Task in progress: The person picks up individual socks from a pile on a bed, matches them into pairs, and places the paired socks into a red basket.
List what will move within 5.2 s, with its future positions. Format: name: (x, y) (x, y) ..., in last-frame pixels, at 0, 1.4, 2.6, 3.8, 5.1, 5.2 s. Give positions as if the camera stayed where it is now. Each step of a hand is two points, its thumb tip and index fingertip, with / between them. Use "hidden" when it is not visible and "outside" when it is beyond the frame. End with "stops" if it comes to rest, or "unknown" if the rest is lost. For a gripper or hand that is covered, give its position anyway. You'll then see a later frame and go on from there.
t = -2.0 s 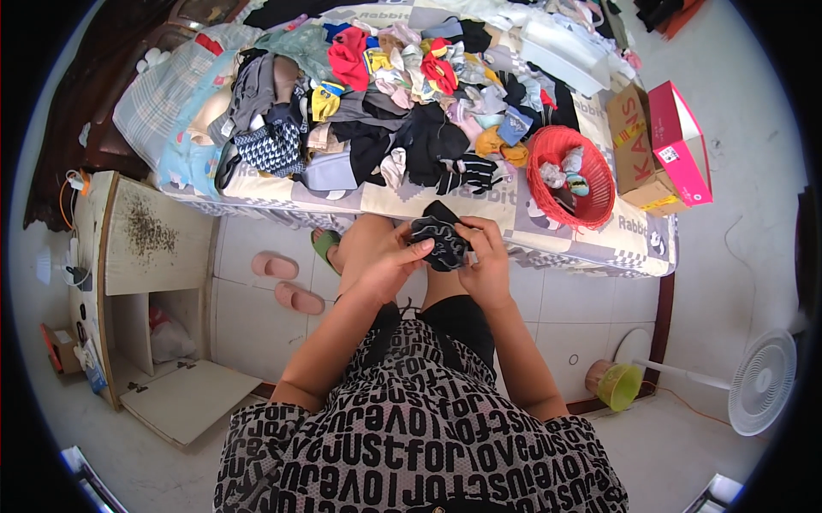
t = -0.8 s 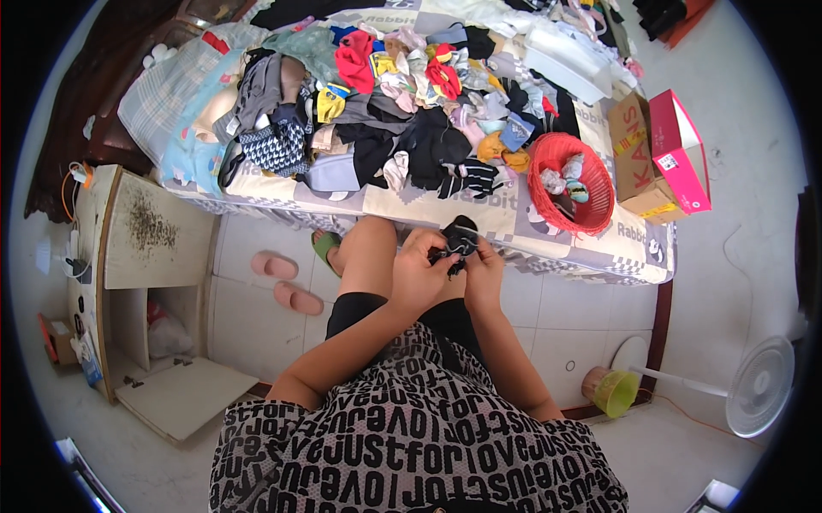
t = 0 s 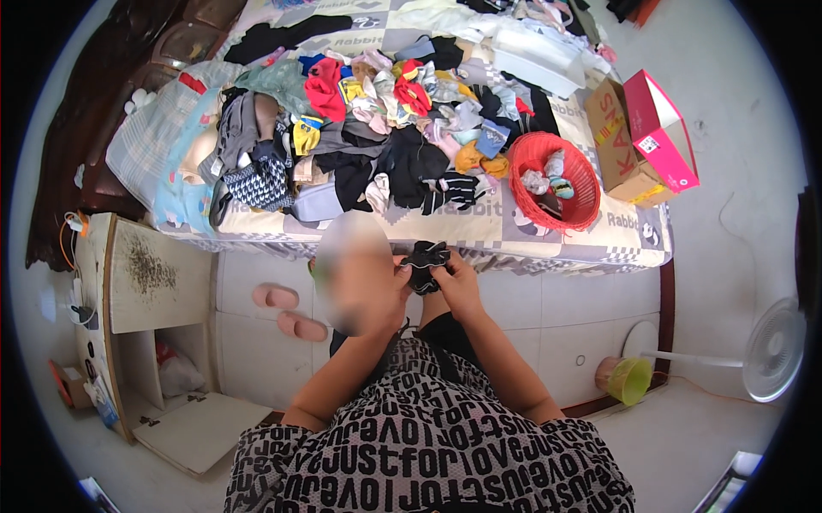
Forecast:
black socks with white trim: (425, 265) (426, 279) (534, 157) stops
red and yellow socks: (411, 94) (411, 94) (446, 102) (458, 225) (431, 247) (436, 250)
left hand: (397, 267)/(403, 261) (438, 278)/(423, 261) (430, 104)/(434, 105) (422, 192)/(436, 188) (410, 237)/(419, 237) (408, 235)/(419, 236)
right hand: (433, 265)/(431, 263) (441, 273)/(437, 260) (486, 256)/(473, 251) (499, 243)/(467, 236) (443, 245)/(444, 234) (453, 239)/(454, 232)

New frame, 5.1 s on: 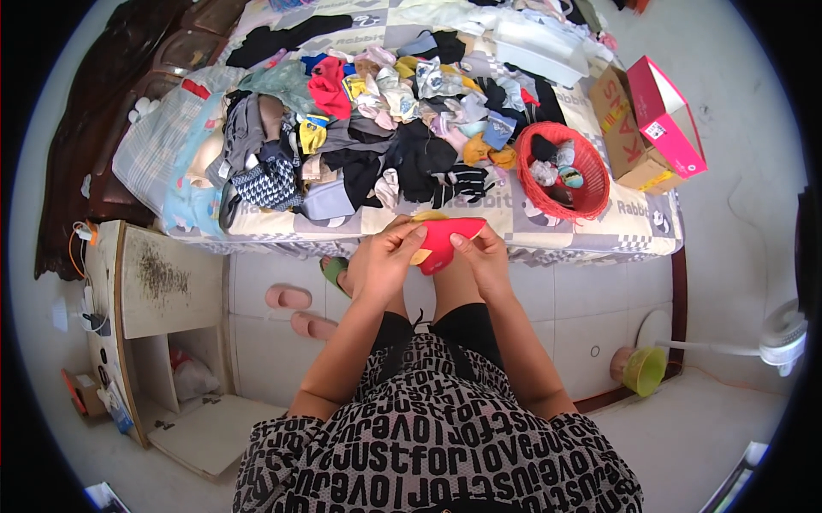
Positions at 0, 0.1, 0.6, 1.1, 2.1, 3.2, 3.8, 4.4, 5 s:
red and yellow socks: (443, 240) (448, 242) (444, 256) (447, 266) (449, 249) (448, 280) (439, 287) (442, 270) (437, 268)
left hand: (422, 230)/(430, 231) (419, 228)/(431, 229) (426, 240)/(428, 246) (407, 229)/(424, 231) (443, 253)/(427, 223) (431, 249)/(449, 251) (430, 262)/(440, 257) (439, 255)/(441, 250) (437, 255)/(445, 251)
right hand: (454, 237)/(455, 226) (464, 231)/(466, 224) (449, 244)/(460, 215) (453, 249)/(443, 244) (453, 247)/(455, 235) (463, 260)/(448, 265) (456, 260)/(443, 246) (454, 260)/(452, 249) (459, 266)/(452, 250)

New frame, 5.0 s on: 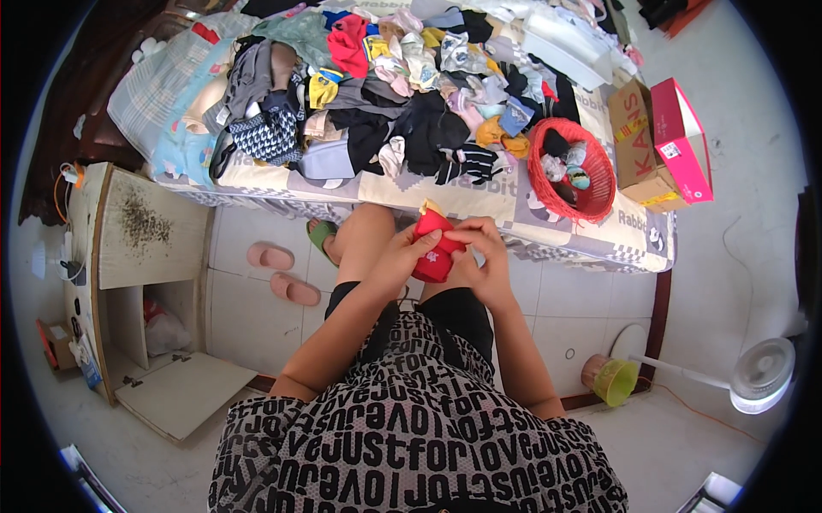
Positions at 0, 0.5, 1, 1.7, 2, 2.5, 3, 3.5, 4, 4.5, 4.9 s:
red and yellow socks: (435, 246) (453, 235) (440, 231) (437, 249) (433, 287) (451, 229) (560, 187) (573, 177) stops
grey and white striped socks: (455, 53) (455, 53) (455, 53) (455, 53) (455, 53) (455, 53) (455, 53) (453, 62) (483, 170) (455, 217) (477, 231)
left hand: (441, 233)/(448, 230) (442, 235)/(445, 232) (434, 237)/(431, 231) (429, 221)/(432, 225) (458, 245)/(456, 249) (454, 243)/(446, 219) (467, 159)/(476, 147) (446, 73)/(437, 58) (470, 190)/(476, 160) (426, 222)/(427, 207) (443, 217)/(441, 204)
right hand: (462, 247)/(458, 229) (460, 234)/(466, 218) (436, 252)/(447, 221) (455, 248)/(440, 235) (443, 285)/(427, 282) (465, 233)/(464, 229) (574, 198)/(563, 191) (499, 248)/(491, 244) (505, 198)/(499, 183) (493, 205)/(497, 204) (528, 224)/(528, 224)

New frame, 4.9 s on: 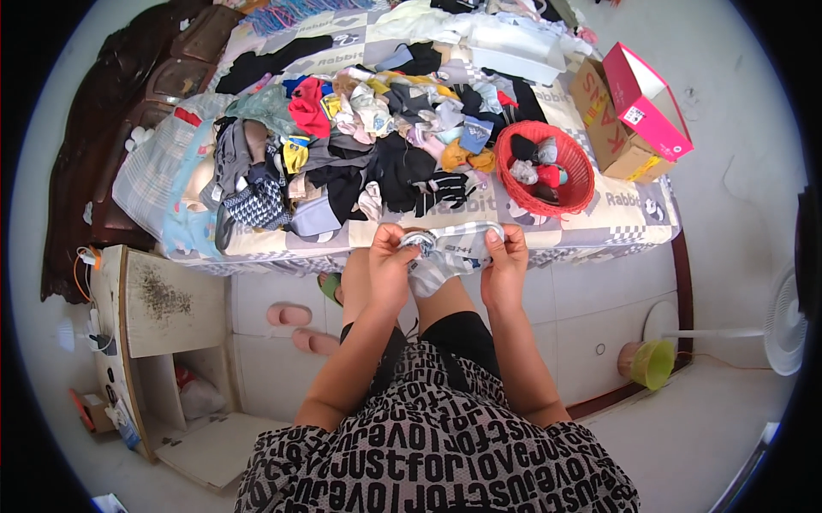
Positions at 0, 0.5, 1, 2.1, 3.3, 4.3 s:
grey and white striped socks: (447, 251) (437, 246) (435, 247) (424, 241) (423, 266) (423, 280)
left hand: (415, 246)/(409, 235) (385, 249)/(370, 256) (387, 254)/(395, 237) (387, 246)/(393, 244) (412, 256)/(430, 258) (420, 267)/(431, 257)
right hand: (493, 232)/(495, 232) (491, 229)/(495, 232) (458, 229)/(465, 227) (464, 206)/(467, 200) (422, 236)/(430, 233) (435, 261)/(421, 247)

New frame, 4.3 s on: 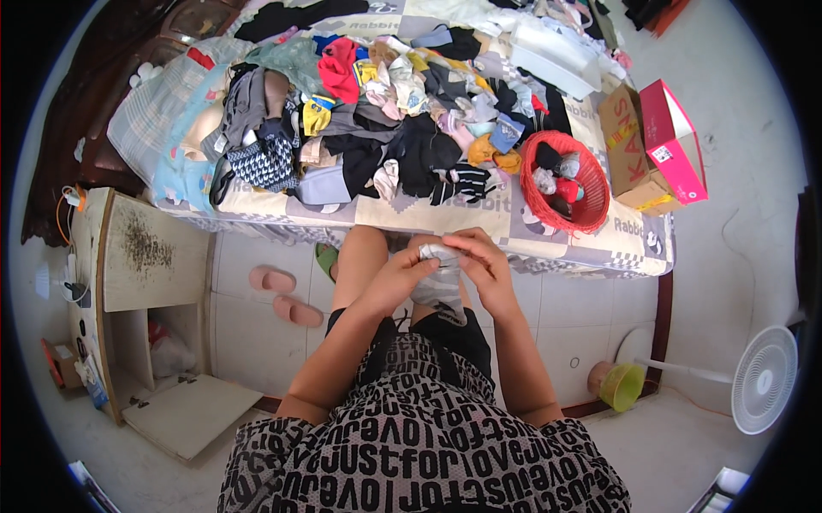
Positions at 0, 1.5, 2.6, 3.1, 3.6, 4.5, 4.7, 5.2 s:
grey and white striped socks: (439, 276) (433, 263) (432, 246) (426, 247) (451, 236) (445, 243) (441, 234) (431, 247)
left hand: (437, 261)/(448, 252) (432, 249)/(438, 252) (430, 243)/(426, 249) (430, 244)/(426, 249) (436, 256)/(439, 239) (434, 252)/(435, 248) (440, 254)/(439, 249) (428, 249)/(428, 256)
right hand: (458, 260)/(448, 243) (450, 259)/(445, 236) (452, 254)/(456, 238) (451, 255)/(439, 242) (453, 242)/(458, 234) (452, 246)/(444, 236) (447, 246)/(448, 224) (433, 259)/(428, 250)

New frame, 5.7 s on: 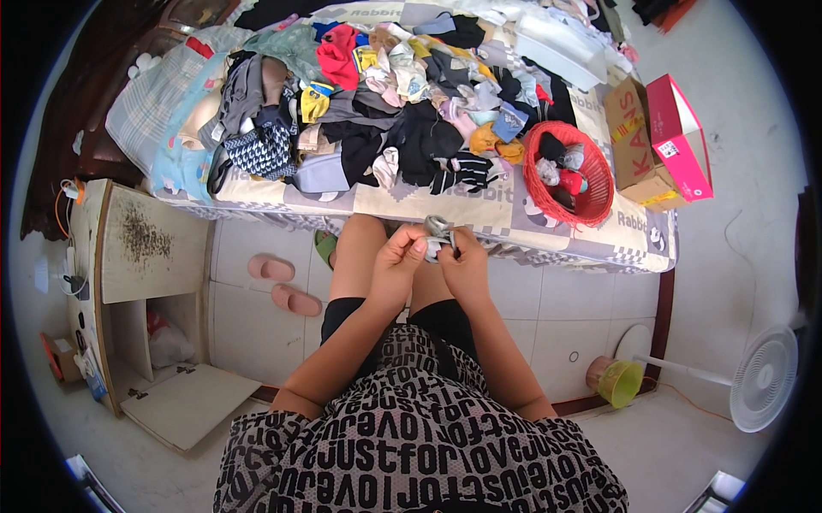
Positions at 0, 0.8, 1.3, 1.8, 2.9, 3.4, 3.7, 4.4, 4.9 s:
grey and white striped socks: (437, 237) (418, 265) (475, 230) (570, 159) stops
black socks with white stripes: (462, 172) (462, 172) (462, 172) (462, 172) (470, 220) (439, 234) (425, 226) (448, 235) (442, 248)
left hand: (424, 240)/(429, 244) (420, 234)/(430, 244) (447, 249)/(445, 231) (447, 212)/(444, 204) (413, 203)/(424, 171) (425, 215)/(428, 200) (402, 201)/(403, 185) (448, 248)/(449, 218) (447, 238)/(435, 239)
right hand: (445, 248)/(442, 229) (433, 265)/(418, 257) (486, 233)/(482, 229) (473, 193)/(474, 187) (540, 194)/(540, 185) (454, 219)/(455, 195) (446, 255)/(429, 221) (454, 248)/(451, 209) (487, 222)/(488, 204)

